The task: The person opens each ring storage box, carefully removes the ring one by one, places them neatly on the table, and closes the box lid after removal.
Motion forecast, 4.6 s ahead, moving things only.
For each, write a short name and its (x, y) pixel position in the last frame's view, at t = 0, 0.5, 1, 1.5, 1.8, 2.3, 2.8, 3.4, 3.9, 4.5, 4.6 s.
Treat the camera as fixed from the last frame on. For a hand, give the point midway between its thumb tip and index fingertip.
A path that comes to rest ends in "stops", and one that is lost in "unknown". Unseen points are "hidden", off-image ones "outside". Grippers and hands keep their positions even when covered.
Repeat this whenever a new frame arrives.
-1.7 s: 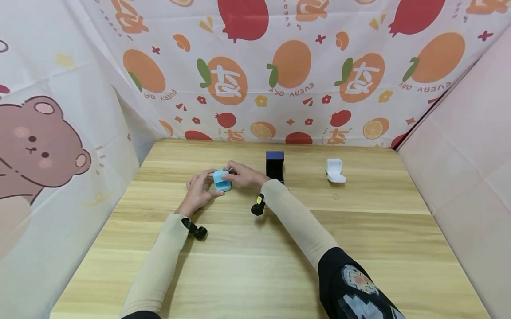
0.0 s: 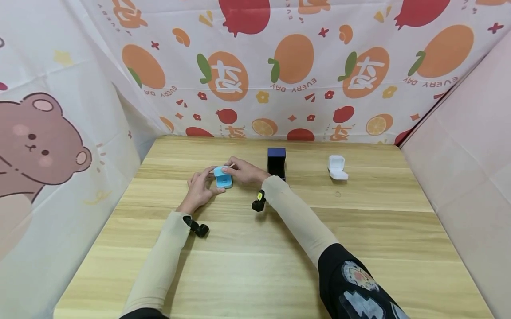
right hand: (209, 170) (210, 169) (209, 168) (209, 167) (209, 167) (210, 166) (210, 165) (210, 163) (210, 161) (217, 159) (218, 158)

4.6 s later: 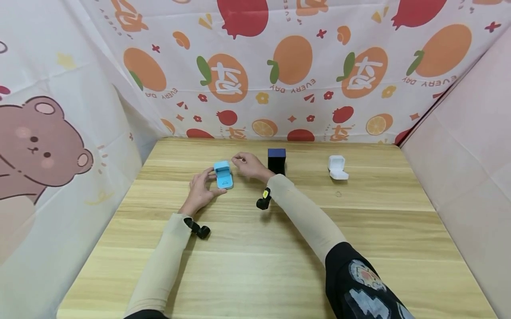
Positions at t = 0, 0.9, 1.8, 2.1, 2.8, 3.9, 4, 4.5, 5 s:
right hand: (218, 159) (211, 161) (209, 171) (210, 174) (212, 180) (211, 182) stops

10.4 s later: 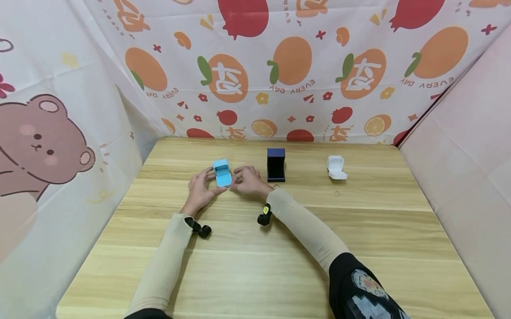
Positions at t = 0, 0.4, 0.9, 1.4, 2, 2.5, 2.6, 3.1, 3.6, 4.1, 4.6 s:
right hand: (218, 188) (217, 189) (218, 191) (219, 191) (218, 191) (218, 191) (218, 191) (221, 184) (220, 173) (219, 170) (219, 169)

